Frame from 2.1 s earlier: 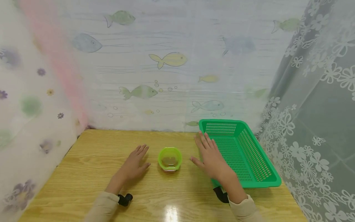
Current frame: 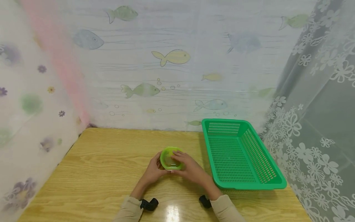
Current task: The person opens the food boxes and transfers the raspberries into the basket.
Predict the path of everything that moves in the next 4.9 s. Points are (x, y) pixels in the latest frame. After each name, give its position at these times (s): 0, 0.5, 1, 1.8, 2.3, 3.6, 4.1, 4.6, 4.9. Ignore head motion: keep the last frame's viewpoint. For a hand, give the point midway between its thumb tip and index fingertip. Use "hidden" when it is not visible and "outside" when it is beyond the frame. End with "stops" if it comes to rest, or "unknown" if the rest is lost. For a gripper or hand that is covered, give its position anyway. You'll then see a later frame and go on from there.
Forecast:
lime green round lid: (171, 158) (172, 158) (172, 158) (172, 158) (172, 159) (172, 148) (175, 138) (175, 135) (176, 133)
right hand: (169, 164) (171, 165) (172, 166) (173, 166) (173, 168) (174, 148) (177, 138) (177, 133) (180, 132)

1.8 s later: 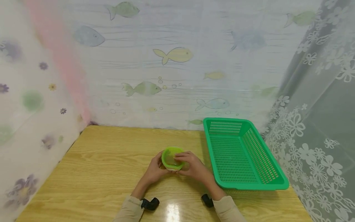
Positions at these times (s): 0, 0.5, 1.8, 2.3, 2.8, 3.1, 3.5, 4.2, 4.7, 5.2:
lime green round lid: (173, 157) (173, 158) (173, 147) (176, 137) (176, 133) (178, 132) (179, 135) (179, 139) (178, 142) (176, 143)
right hand: (174, 165) (173, 167) (175, 147) (178, 137) (178, 132) (181, 131) (182, 133) (181, 137) stops

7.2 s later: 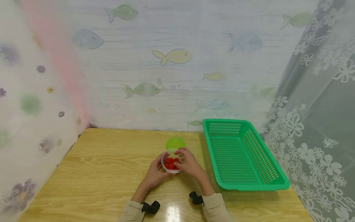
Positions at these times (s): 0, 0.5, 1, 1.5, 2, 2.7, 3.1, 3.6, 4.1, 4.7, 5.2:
right hand: (173, 159) (174, 164) (174, 164) (174, 165) (171, 163) (172, 166) (174, 168) (172, 164) (172, 159) (173, 153) (177, 155)

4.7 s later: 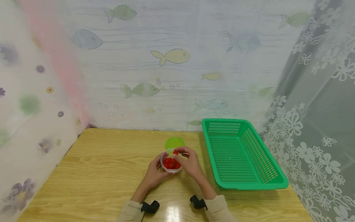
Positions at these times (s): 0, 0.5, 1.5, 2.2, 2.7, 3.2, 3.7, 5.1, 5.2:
red raspberry: (176, 152) (180, 154) (226, 137) (233, 130) (216, 162) stops
right hand: (172, 153) (176, 155) (222, 139) (229, 131) (230, 130) (222, 126) (182, 164) (169, 162) (169, 163)

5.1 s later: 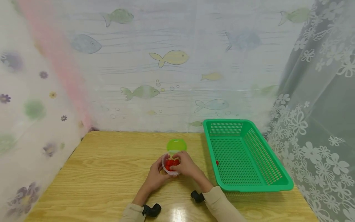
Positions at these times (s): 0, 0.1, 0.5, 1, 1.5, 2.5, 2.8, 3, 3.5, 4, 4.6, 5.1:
right hand: (170, 163) (170, 165) (171, 166) (172, 169) (172, 168) (171, 166) (171, 165) (171, 165) (171, 164) (171, 163) (172, 158) (172, 151)

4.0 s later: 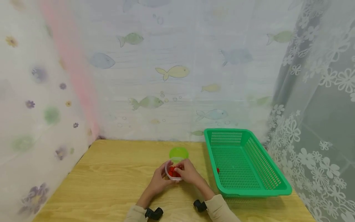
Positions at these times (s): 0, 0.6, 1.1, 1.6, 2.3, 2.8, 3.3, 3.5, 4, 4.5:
red raspberry: hidden (176, 164) (176, 158) (174, 146) (179, 120) (201, 107) (218, 113) (223, 117) (225, 130) (216, 158)
right hand: (173, 169) (175, 164) (175, 158) (174, 146) (178, 120) (200, 107) (217, 112) (221, 117) (224, 129) (223, 131)

